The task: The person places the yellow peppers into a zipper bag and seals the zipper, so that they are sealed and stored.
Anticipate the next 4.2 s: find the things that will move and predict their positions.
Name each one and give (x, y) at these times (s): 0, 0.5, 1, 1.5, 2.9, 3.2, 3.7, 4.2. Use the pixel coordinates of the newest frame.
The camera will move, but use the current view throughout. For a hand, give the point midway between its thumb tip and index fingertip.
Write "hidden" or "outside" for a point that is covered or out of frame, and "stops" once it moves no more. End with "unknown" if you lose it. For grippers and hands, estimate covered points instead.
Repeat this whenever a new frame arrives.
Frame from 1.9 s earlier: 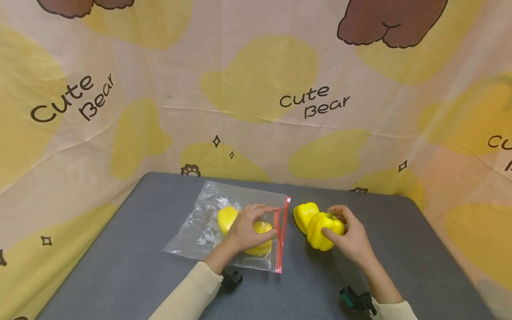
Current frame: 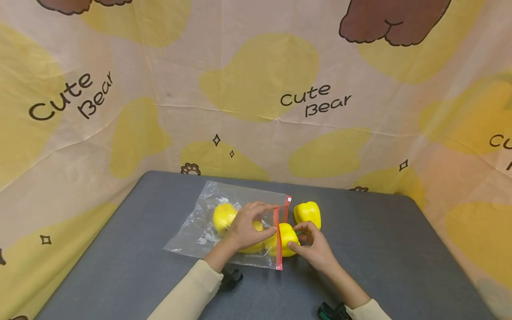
yellow bell pepper: (282, 240) (281, 243) (276, 236) (270, 229) (265, 221) stops
yellow bell pepper: (226, 218) (226, 218) (221, 217) (216, 215) (210, 215) stops
yellow bell pepper: (252, 237) (250, 239) (241, 233) (233, 227) stops
right hand: (288, 237) (287, 238) (282, 235) (277, 230) (273, 225) (276, 228) (292, 218) (299, 207)

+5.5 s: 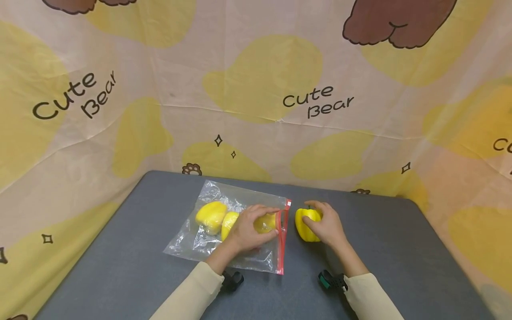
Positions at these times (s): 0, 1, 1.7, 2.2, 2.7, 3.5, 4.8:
yellow bell pepper: (308, 225) (306, 231) (290, 236) (285, 243) (282, 240) (270, 233) (265, 236)
right hand: (302, 211) (305, 219) (296, 236) (289, 236) (287, 235) (277, 229) (279, 231)

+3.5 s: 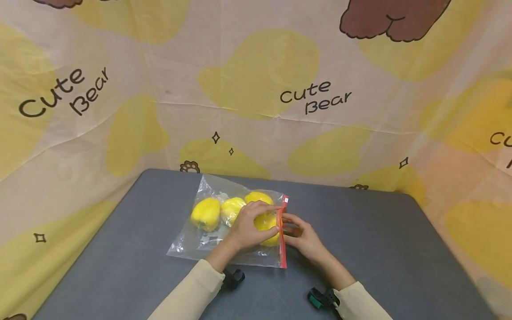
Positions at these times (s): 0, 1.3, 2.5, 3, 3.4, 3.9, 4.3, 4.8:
yellow bell pepper: (258, 202) (258, 202) (258, 202) (258, 202) (258, 202) (258, 202) (258, 202) (248, 196)
yellow bell pepper: (234, 212) (234, 212) (234, 212) (234, 212) (234, 212) (234, 212) (234, 212) (231, 200)
left hand: (278, 219) (276, 219) (278, 194) (276, 182) (278, 186) stops
right hand: (275, 227) (277, 228) (284, 197) (283, 196) (282, 195) (279, 194) (279, 195) (281, 198)

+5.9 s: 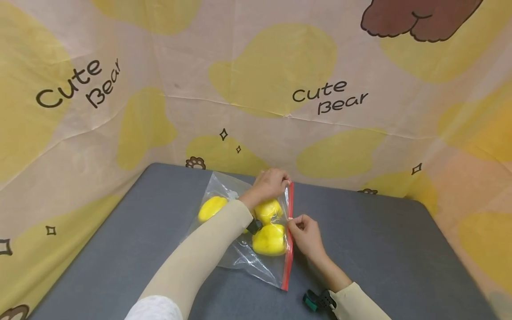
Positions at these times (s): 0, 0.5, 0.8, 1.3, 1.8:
right hand: (287, 225) (289, 219) (288, 221) (288, 237) (290, 258)

